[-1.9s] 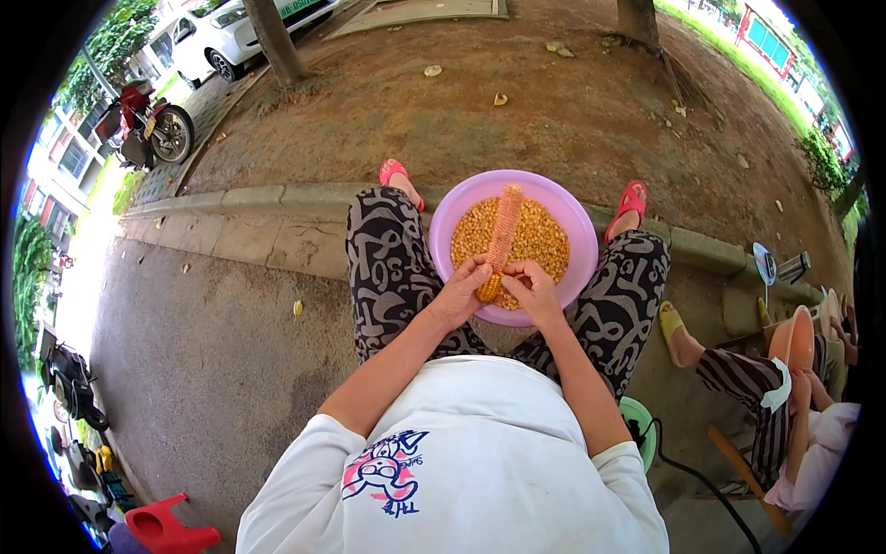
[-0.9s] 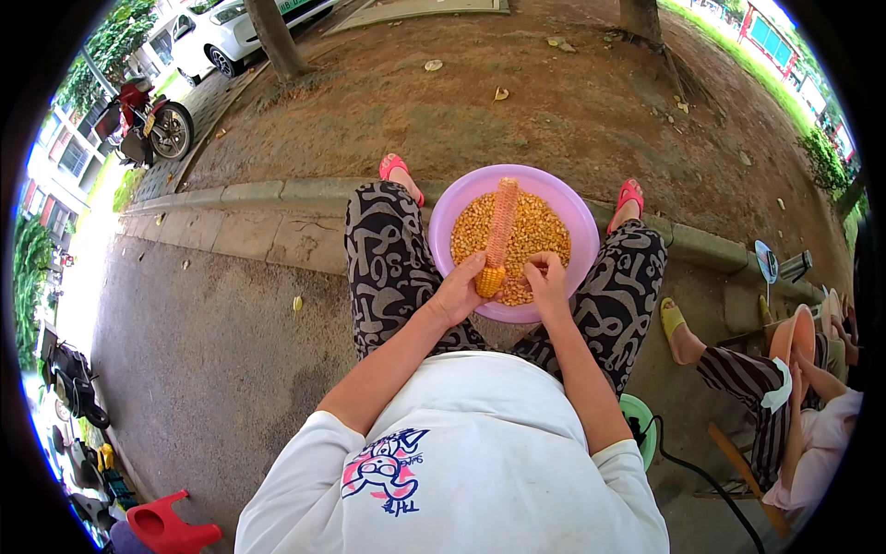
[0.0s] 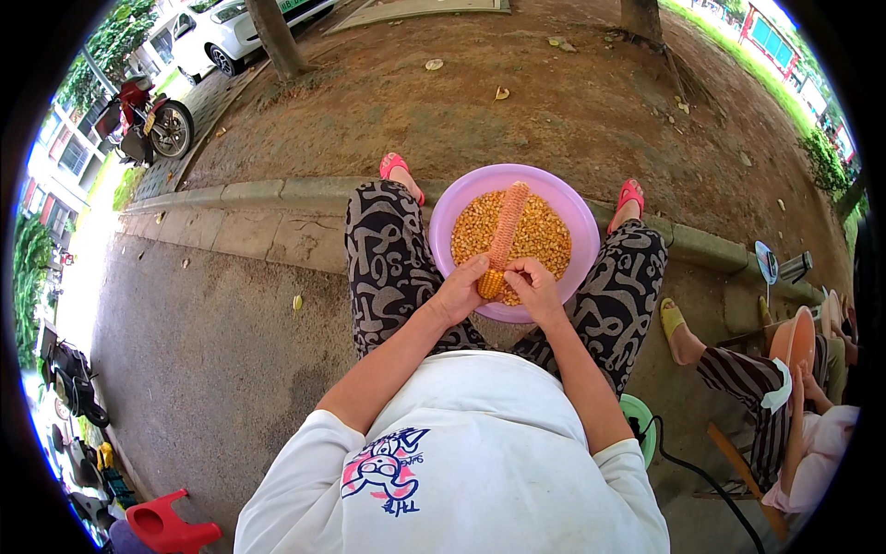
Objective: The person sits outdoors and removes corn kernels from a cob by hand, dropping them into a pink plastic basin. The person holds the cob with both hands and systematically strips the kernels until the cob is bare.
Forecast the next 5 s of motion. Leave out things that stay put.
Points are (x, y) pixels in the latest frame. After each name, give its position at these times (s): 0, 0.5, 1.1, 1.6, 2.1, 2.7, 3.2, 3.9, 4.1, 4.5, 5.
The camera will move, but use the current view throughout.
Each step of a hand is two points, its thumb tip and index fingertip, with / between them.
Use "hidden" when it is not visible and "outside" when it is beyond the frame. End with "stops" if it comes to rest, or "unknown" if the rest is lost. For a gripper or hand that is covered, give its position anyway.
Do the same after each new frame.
right hand: (507, 277)/(509, 272) (517, 266)/(516, 270) (504, 279)/(507, 272) (509, 270)/(511, 273) (511, 273)/(510, 268) (506, 276)/(510, 272) (528, 263)/(529, 264) (503, 277)/(505, 270) (503, 276)/(508, 271) (507, 271)/(511, 269) (511, 271)/(512, 266)

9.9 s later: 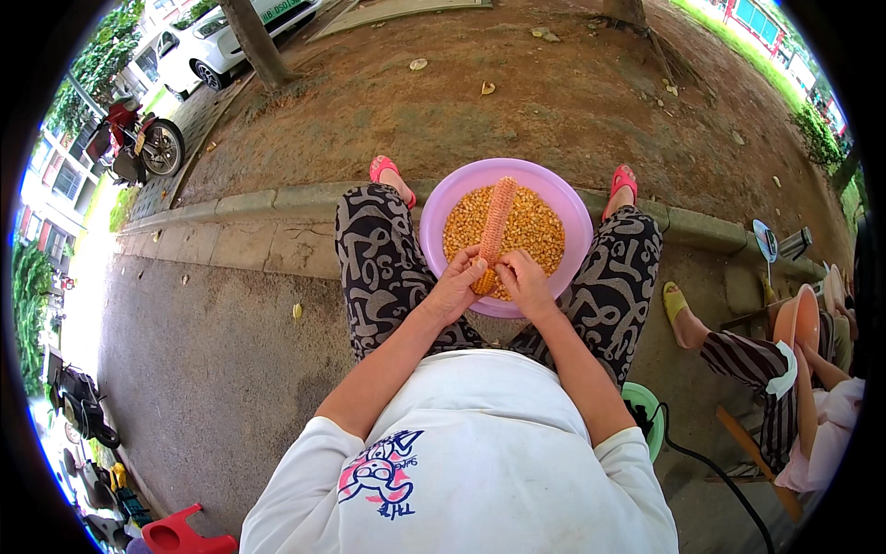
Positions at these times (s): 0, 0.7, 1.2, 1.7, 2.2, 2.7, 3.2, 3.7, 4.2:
right hand: (500, 268)/(504, 264) (514, 258)/(515, 259) (498, 269)/(500, 261) stops

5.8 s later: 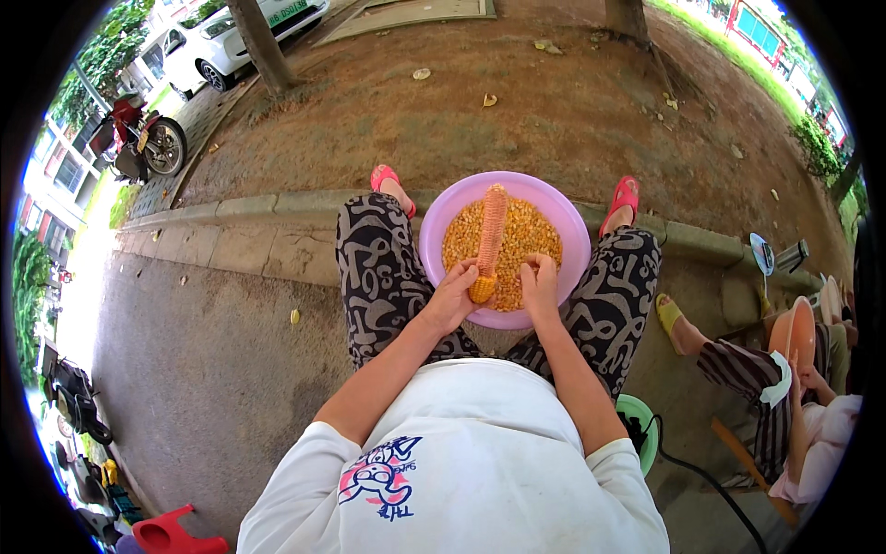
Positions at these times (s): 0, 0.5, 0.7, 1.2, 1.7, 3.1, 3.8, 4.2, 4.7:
partly shelled corn cob: (490, 242) (491, 241) (495, 242) (492, 246) (495, 243) (504, 254) (472, 242) (475, 241) (485, 247)
left hand: (475, 266)/(484, 261) (473, 264)/(485, 266) (474, 264)/(489, 266) (469, 264)/(486, 265) (468, 264)/(482, 262) (481, 289)/(476, 271) (460, 271)/(470, 264) stops
right hand: (523, 262)/(524, 261) (496, 281)/(495, 274) (497, 282)/(497, 275) (498, 282)/(498, 277) (496, 288)/(495, 281) (494, 289)/(494, 292) (519, 273)/(518, 270) (500, 282)/(498, 275) (494, 290)/(495, 284)

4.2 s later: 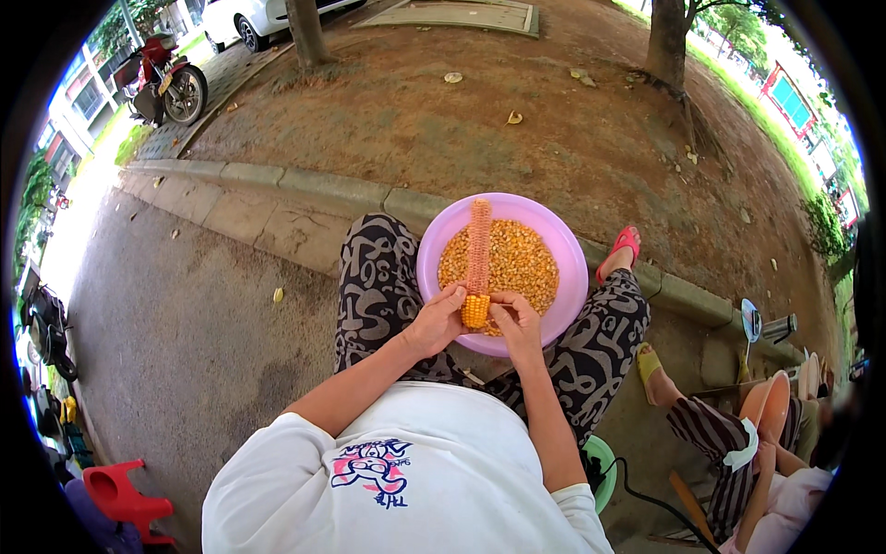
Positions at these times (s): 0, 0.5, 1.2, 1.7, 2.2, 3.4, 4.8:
right hand: (494, 306)/(493, 299) (486, 313)/(489, 307) (486, 314)/(488, 310) (494, 308)/(494, 306) (508, 302)/(510, 298) (480, 315)/(485, 306) (510, 303)/(513, 298)

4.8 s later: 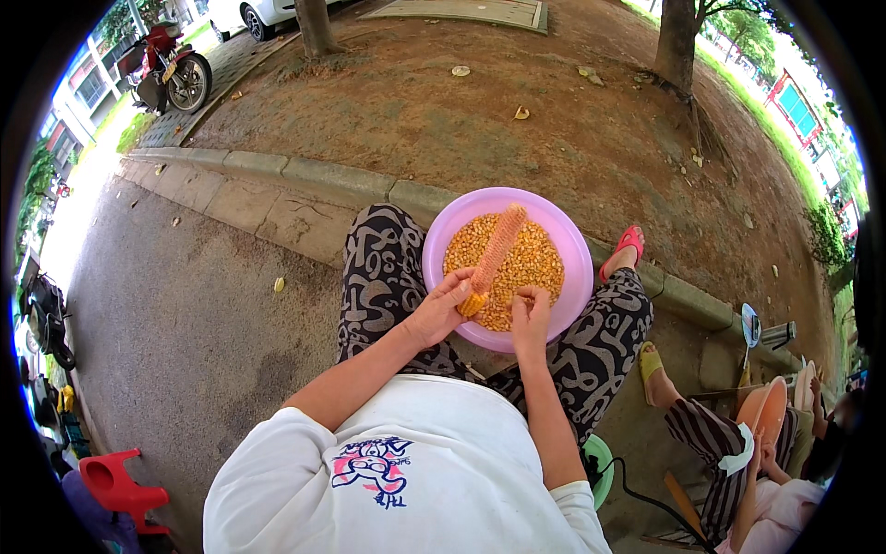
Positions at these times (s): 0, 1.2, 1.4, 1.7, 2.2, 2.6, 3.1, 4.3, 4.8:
partly shelled corn cob: (491, 259) (488, 259) (495, 265) (498, 271) (501, 275) (500, 274) (496, 265) (488, 260) (498, 267)
right hand: (514, 299)/(517, 294) (489, 306)/(492, 299) (486, 308)/(491, 300) (487, 307)/(492, 303) (493, 304)/(497, 301) (491, 304)/(495, 300) (503, 301)/(507, 299) (488, 306)/(489, 295) (484, 309)/(489, 302)

